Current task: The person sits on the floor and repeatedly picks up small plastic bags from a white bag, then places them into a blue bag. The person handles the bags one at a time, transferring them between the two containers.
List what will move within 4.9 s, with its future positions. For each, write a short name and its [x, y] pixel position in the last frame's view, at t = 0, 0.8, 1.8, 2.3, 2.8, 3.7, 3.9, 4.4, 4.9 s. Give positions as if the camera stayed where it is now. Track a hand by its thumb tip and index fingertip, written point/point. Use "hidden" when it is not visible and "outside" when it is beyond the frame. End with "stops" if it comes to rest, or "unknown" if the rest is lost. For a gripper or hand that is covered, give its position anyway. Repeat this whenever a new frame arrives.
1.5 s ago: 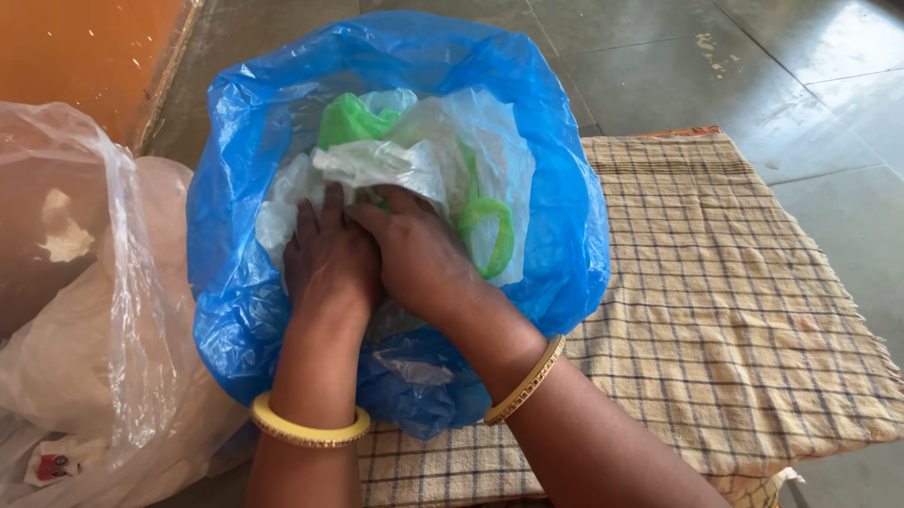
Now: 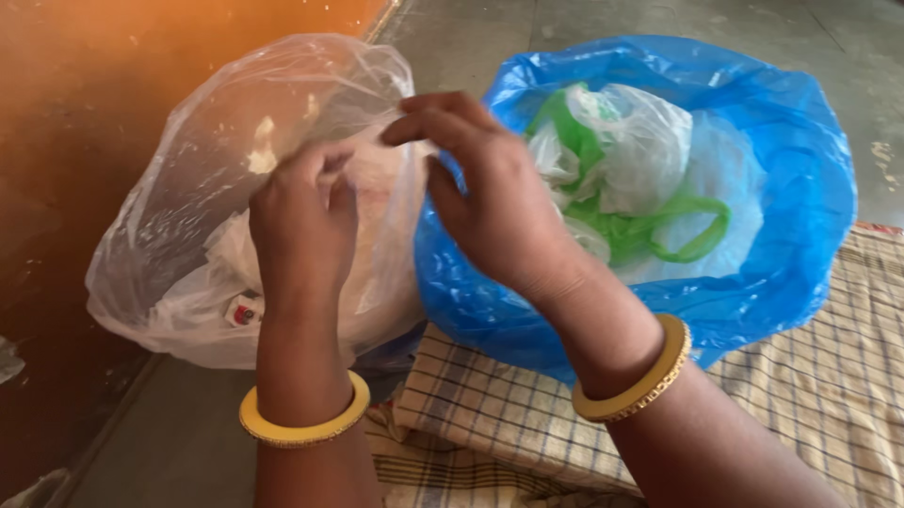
small translucent white plastic bag: [370, 190] [370, 190] [331, 166] [301, 180] [309, 181] [347, 183] [386, 177] [526, 126] [517, 162]
left hand: [352, 175]/[347, 147] [316, 219]/[312, 213] [323, 209]/[273, 177] [246, 218]/[224, 207] [338, 216]/[290, 164] [387, 220]/[330, 169] [409, 204]/[391, 168] [545, 177]/[555, 133] [557, 208]/[558, 166]
right hand: [436, 167]/[392, 135] [357, 207]/[327, 167] [371, 153]/[367, 135] [390, 166]/[382, 130] [331, 205]/[327, 128] [360, 157]/[360, 144] [427, 164]/[418, 133] [563, 166]/[577, 120] [596, 145]/[605, 113]

